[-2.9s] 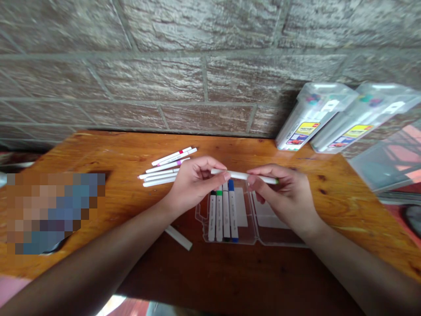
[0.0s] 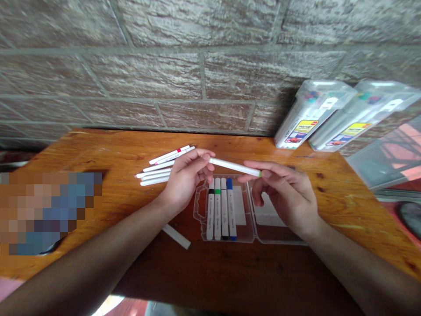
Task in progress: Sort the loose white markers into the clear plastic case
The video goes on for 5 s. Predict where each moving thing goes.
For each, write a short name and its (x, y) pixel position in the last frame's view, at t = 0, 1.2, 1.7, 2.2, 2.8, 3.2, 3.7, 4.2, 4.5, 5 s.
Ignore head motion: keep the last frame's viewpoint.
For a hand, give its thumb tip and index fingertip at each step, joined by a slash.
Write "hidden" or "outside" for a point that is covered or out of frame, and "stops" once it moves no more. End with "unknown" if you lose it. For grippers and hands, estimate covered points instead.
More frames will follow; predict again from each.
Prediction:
white marker with light green end: (234, 167) (234, 168) (236, 166) (245, 164) (247, 164) (248, 166) stops
left hand: (213, 156)/(215, 156) (211, 156)/(216, 157) (211, 154)/(218, 156) (219, 161)/(230, 158) (225, 172)/(237, 158) (232, 178)/(241, 160) (229, 171)/(240, 160) (228, 166)/(239, 165) (225, 165)/(237, 166) (230, 179)/(240, 163)
right hand: (261, 170)/(246, 162) (264, 171)/(249, 165) (263, 167)/(251, 162) (269, 154)/(263, 157) stops

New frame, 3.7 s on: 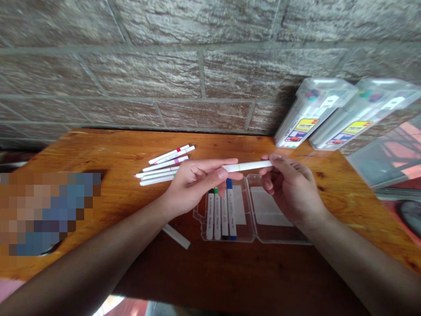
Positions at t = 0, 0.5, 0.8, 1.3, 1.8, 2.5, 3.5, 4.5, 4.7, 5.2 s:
white marker with light green end: (248, 166) (247, 167) (247, 167) (248, 168) (248, 169) (246, 164) (241, 168) (239, 170) stops
left hand: (229, 171)/(240, 159) (228, 166)/(238, 164) (224, 164)/(237, 165) (230, 178)/(240, 163) (230, 180)/(240, 164) (225, 162)/(232, 161) (231, 169)/(229, 165) (228, 168)/(226, 168) stops
right hand: (266, 155)/(263, 158) (268, 153)/(263, 158) (269, 153)/(263, 158) (269, 154)/(263, 158) (269, 153)/(263, 157) (274, 152)/(266, 157) (268, 157)/(262, 163) (250, 168)/(254, 172) (249, 170)/(251, 172) (247, 172)/(249, 173)

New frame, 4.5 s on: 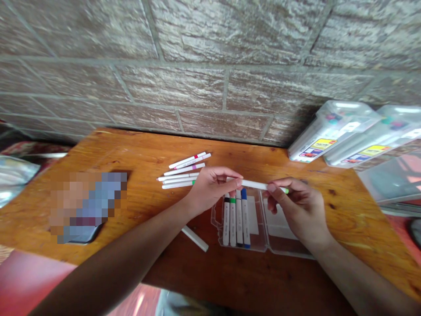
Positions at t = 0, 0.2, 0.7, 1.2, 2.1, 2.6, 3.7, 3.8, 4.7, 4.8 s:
white marker with light green end: (257, 185) (257, 185) (256, 185) (257, 186) (260, 201) (260, 201) (265, 207) (265, 207) (259, 199) (259, 199)
left hand: (248, 184)/(244, 182) (247, 182)/(243, 180) (246, 184)/(243, 180) (244, 185)/(243, 180) (253, 204)/(248, 200) (254, 199)/(249, 197) (250, 201)/(260, 200) (250, 201)/(260, 201) (251, 194)/(255, 193) (251, 197)/(255, 193)
right hand: (269, 185)/(271, 188) (267, 186)/(268, 187) (264, 187)/(265, 187) (262, 190)/(265, 187) (261, 201)/(257, 200) (258, 201)/(259, 202) (264, 203)/(264, 208) (262, 202)/(264, 208) (256, 201)/(262, 204) (255, 203)/(262, 203)

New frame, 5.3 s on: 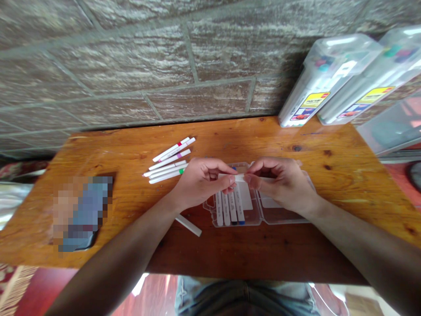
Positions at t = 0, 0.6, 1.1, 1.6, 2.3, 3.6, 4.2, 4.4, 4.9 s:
white marker with light green end: (245, 178) (250, 178) (250, 179) (250, 179) (248, 178) (233, 162) stops
left hand: (238, 180)/(237, 177) (237, 177)/(244, 175) (238, 179)/(244, 178) (238, 180)/(245, 176) (241, 179)/(242, 174) (215, 153)/(216, 152) stops
right hand: (240, 184)/(248, 181) (240, 179)/(247, 180) (239, 180)/(249, 187) (237, 180)/(249, 185) (238, 181)/(243, 181) (251, 172)/(244, 160) (255, 172)/(244, 160) (254, 173)/(244, 160) (255, 167)/(246, 158)

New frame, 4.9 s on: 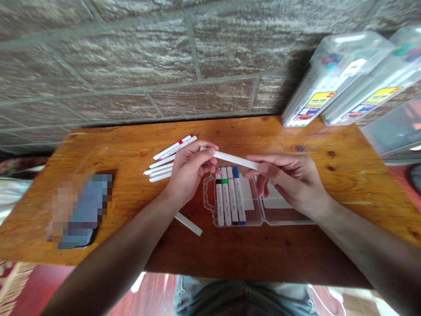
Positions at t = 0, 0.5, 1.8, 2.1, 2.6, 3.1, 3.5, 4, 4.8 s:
white marker with light green end: (236, 160) (239, 153) (246, 155) (247, 156) stops
left hand: (218, 150)/(219, 150) (212, 146)/(220, 146) (220, 159)/(233, 150) (221, 159)/(232, 153) (221, 163)/(232, 157) stops
right hand: (259, 167)/(249, 158) (268, 154)/(258, 149) (272, 147)/(263, 147) (271, 147)/(262, 148) (273, 150)/(263, 149) stops

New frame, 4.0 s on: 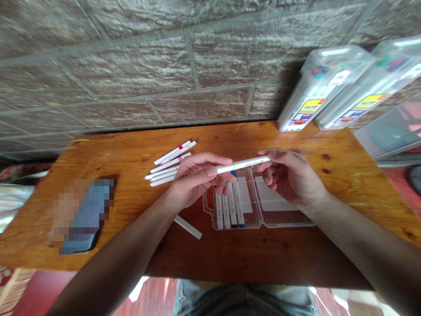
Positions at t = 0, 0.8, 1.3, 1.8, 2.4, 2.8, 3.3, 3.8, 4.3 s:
left hand: (218, 170)/(230, 162) (218, 171)/(230, 163) (218, 172)/(230, 163) (219, 171)/(230, 164) (218, 165)/(226, 162) (216, 166)/(227, 162) (217, 167)/(226, 163) (216, 165)/(225, 163) (222, 163)/(229, 158)

